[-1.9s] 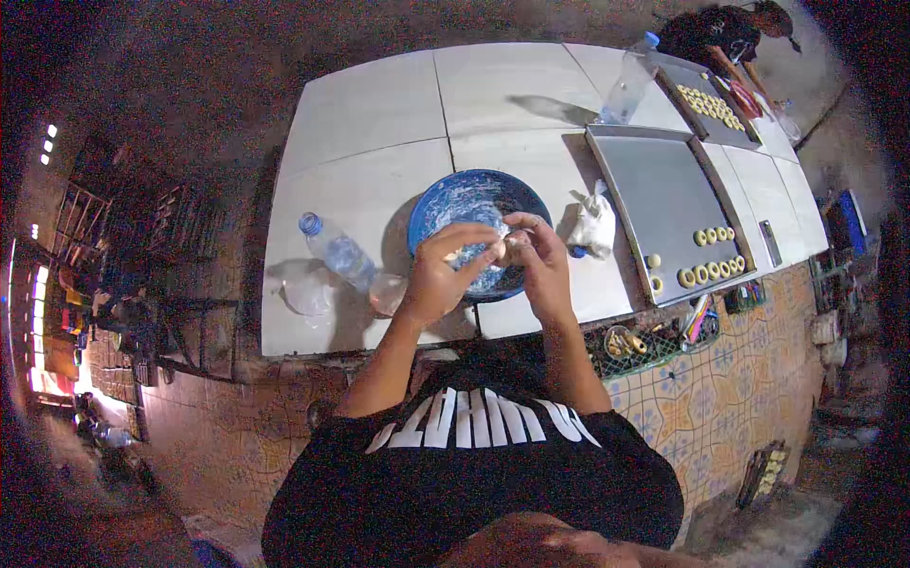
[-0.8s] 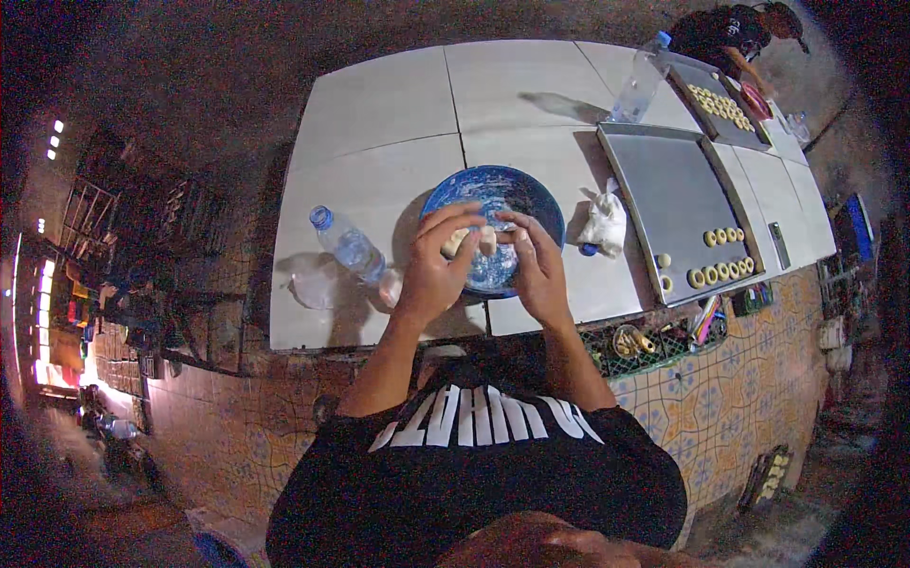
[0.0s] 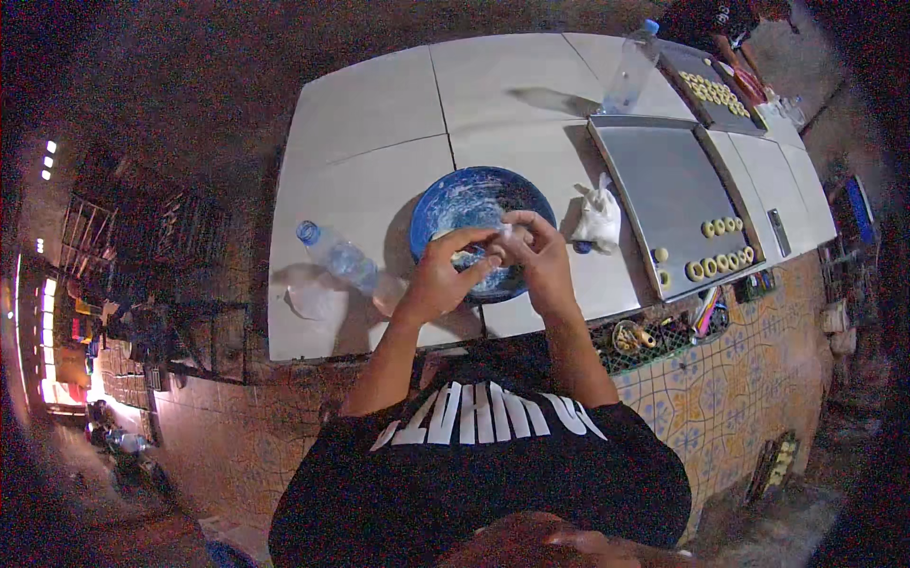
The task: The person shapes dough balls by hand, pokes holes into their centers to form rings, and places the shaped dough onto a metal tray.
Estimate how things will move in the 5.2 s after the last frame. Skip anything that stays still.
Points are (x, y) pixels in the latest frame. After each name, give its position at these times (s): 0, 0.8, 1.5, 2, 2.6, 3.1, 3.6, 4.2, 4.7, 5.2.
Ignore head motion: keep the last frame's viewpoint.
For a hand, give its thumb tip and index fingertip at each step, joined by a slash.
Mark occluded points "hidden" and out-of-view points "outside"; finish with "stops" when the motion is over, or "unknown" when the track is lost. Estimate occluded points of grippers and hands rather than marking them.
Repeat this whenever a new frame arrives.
small pale dough piece: (496, 250) (495, 233) (517, 219) (493, 213) (483, 217) (467, 213) (456, 213) (458, 209) (457, 210) (474, 212)
left hand: (497, 262)/(495, 234) (489, 231)/(486, 217) (516, 232)/(508, 204) (496, 218)/(494, 204) (460, 206)/(478, 196) (432, 204)/(455, 179) (413, 202)/(452, 178) (410, 194)/(450, 174) (435, 210)/(456, 188) (454, 211)/(461, 200)
right hand: (505, 232)/(503, 221) (491, 247)/(495, 217) (534, 232)/(533, 195) (508, 242)/(511, 209) (504, 229)/(486, 221) (480, 221)/(465, 218) (477, 214)/(463, 213) (495, 198)/(469, 203) (478, 203)/(459, 202) (467, 227)/(467, 217)

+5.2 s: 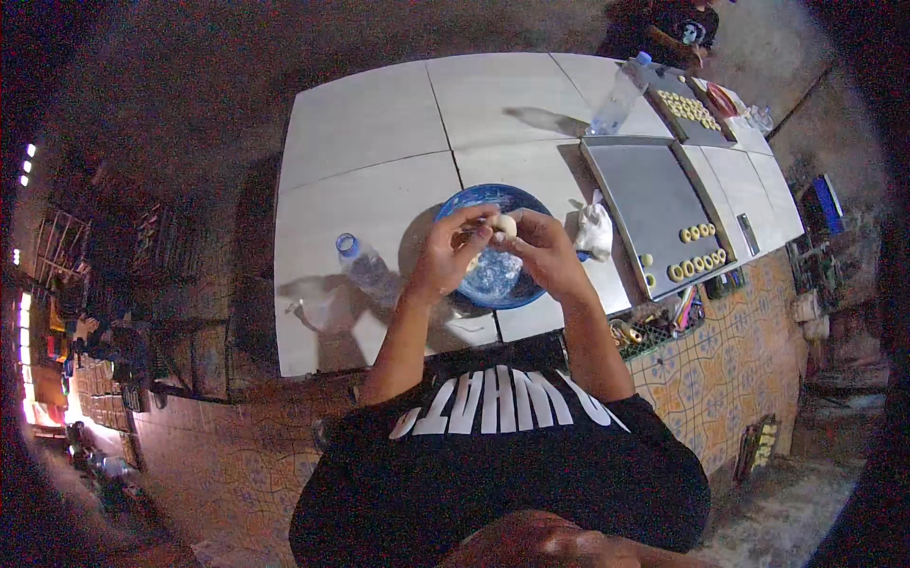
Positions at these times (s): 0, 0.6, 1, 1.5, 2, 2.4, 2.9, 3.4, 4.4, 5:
small pale dough piece: (503, 227) (502, 249) (510, 251) (505, 250) (506, 262) (505, 260) (501, 267) (502, 268) (497, 241) (493, 241)
left hand: (487, 226)/(491, 216) (498, 250)/(498, 238) (505, 249)/(506, 238) (503, 247)/(503, 241) (479, 250)/(476, 245) (473, 250)/(472, 249) (473, 251)/(471, 248) (472, 253)/(470, 250) (495, 244)/(493, 230) (495, 245)/(491, 226)
right hand: (498, 240)/(495, 232) (506, 250)/(505, 242) (516, 244)/(514, 243) (511, 247)/(510, 246) (510, 262)/(512, 248) (501, 261)/(498, 249) (507, 276)/(503, 261) (507, 273)/(503, 261) (508, 249)/(510, 229) (512, 239)/(505, 234)

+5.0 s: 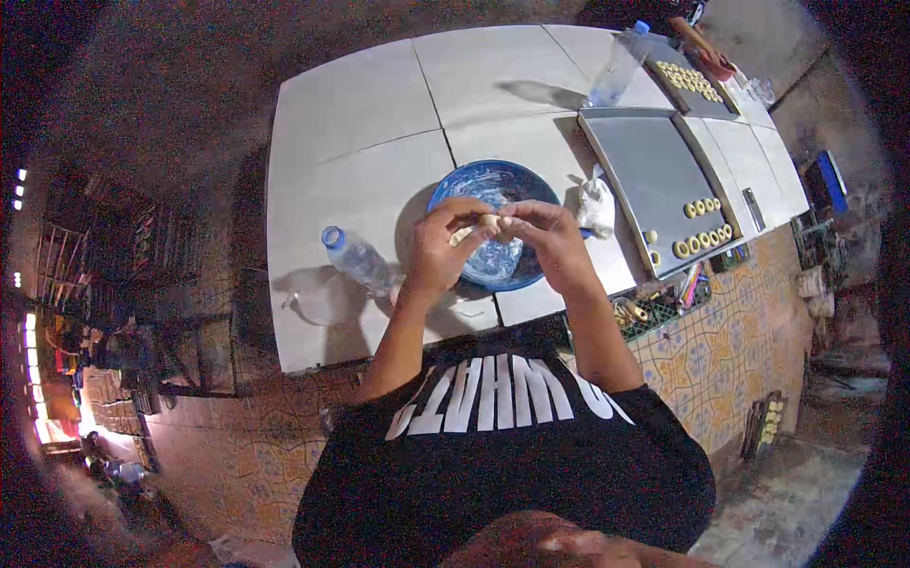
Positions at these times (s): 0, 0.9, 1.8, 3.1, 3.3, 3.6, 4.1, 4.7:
small pale dough piece: (489, 224) (493, 226) (486, 213) (507, 212) (497, 206) stops
left hand: (491, 229)/(486, 208) (489, 226)/(484, 209) (487, 221)/(487, 200) (490, 219)/(491, 202) (484, 214)/(484, 197) (482, 213)/(489, 186) (486, 215)/(494, 199) (486, 213)/(488, 196)
right hand: (509, 222)/(502, 217) (500, 228)/(498, 222) (506, 214)/(498, 210) (504, 212)/(496, 205) (501, 218)/(497, 197) (498, 216)/(498, 195) (515, 216)/(513, 202) (511, 207)/(507, 204)

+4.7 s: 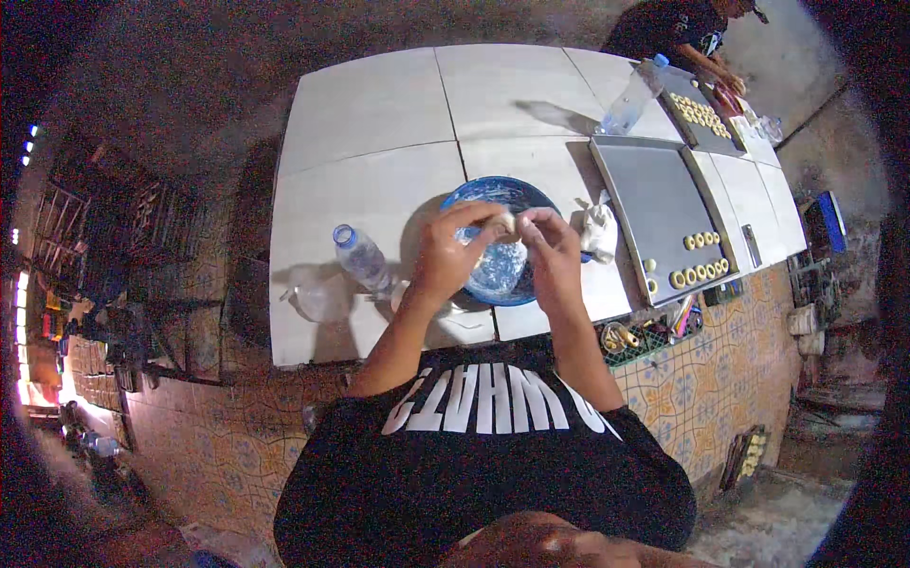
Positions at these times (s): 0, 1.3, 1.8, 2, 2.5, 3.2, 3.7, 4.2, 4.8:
small pale dough piece: (505, 224) (509, 221) (498, 223) (494, 226) (501, 228) (499, 226) (491, 223) (483, 222) (483, 223)
left hand: (495, 228)/(499, 211) (483, 239)/(494, 213) (483, 235)/(493, 202) (482, 235)/(495, 197) (491, 237)/(498, 201) (482, 234)/(493, 200) (484, 228)/(495, 198) (480, 228)/(484, 200) (469, 226)/(476, 195)
right hand: (519, 224)/(516, 221) (506, 233)/(519, 197) (503, 235)/(506, 210) (500, 235)/(501, 214) (502, 232)/(514, 208) (500, 234)/(502, 216) (498, 235)/(502, 216) (488, 241)/(498, 206) (483, 241)/(490, 216)

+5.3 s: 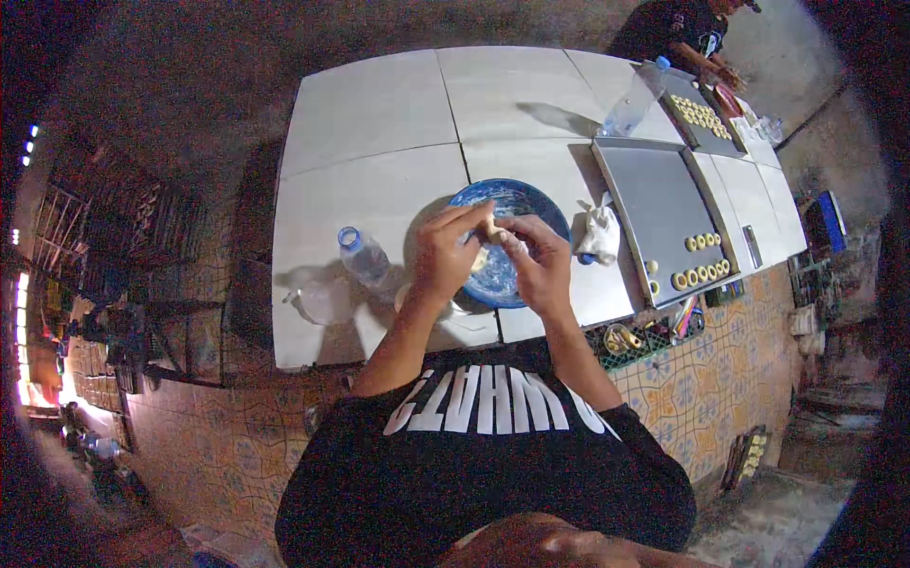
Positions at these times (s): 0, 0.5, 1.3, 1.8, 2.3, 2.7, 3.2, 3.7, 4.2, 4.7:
small pale dough piece: (492, 226) (490, 224) (500, 226) (490, 232) (481, 226) (476, 241) (472, 239) (486, 236) stops
left hand: (478, 234)/(490, 202) (479, 237)/(485, 200) (493, 223)/(492, 211) (483, 223)/(485, 220) (461, 223)/(473, 223) (461, 229)/(473, 229) (461, 228)/(471, 226) (471, 227)/(474, 218) (475, 233)/(475, 226) (476, 224)/(479, 227)
right hand: (501, 238)/(497, 224) (494, 235)/(503, 213) (507, 227)/(503, 217) (497, 225)/(495, 221) (486, 228)/(483, 207) (478, 241)/(473, 226) (480, 230)/(475, 221) (491, 234)/(482, 219) (493, 237)/(481, 222) (493, 237)/(488, 211)

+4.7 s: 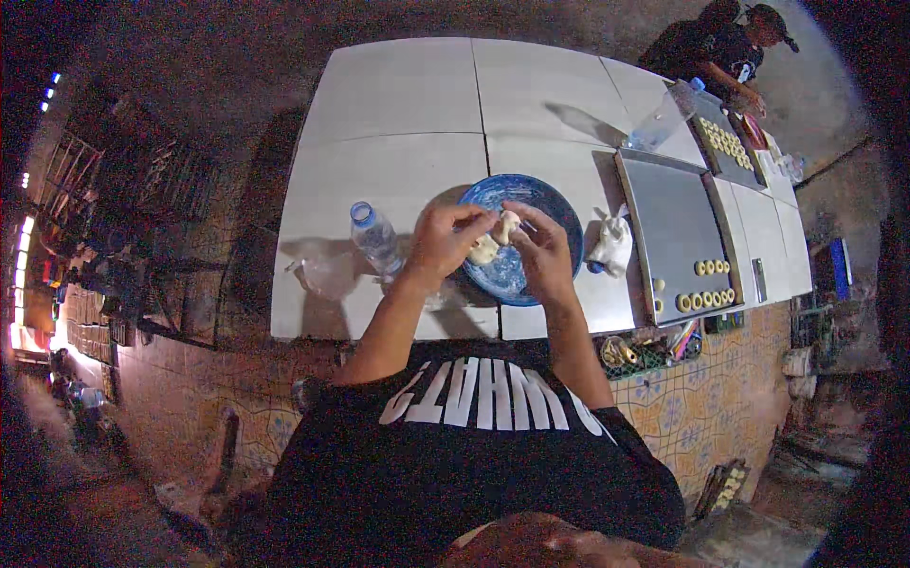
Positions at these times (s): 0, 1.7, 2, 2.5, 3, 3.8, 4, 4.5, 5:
small pale dough piece: (505, 227) (512, 240) (515, 234) (519, 239) (522, 229) (523, 250) (529, 256) (550, 273) (635, 315)
left hand: (493, 217)/(495, 220) (502, 232)/(505, 234) (504, 221)/(506, 217) (508, 233)/(511, 226) (515, 235)/(513, 216) (518, 249)/(525, 236) (525, 248)/(534, 241) (544, 234)/(579, 246) (634, 280)/(652, 272)
right hand: (508, 232)/(506, 206) (515, 249)/(516, 234) (518, 241)/(519, 225) (521, 242)/(525, 225) (525, 239)/(529, 219) (528, 250)/(526, 240) (539, 253)/(534, 245) (550, 299)/(560, 277) (640, 333)/(647, 314)

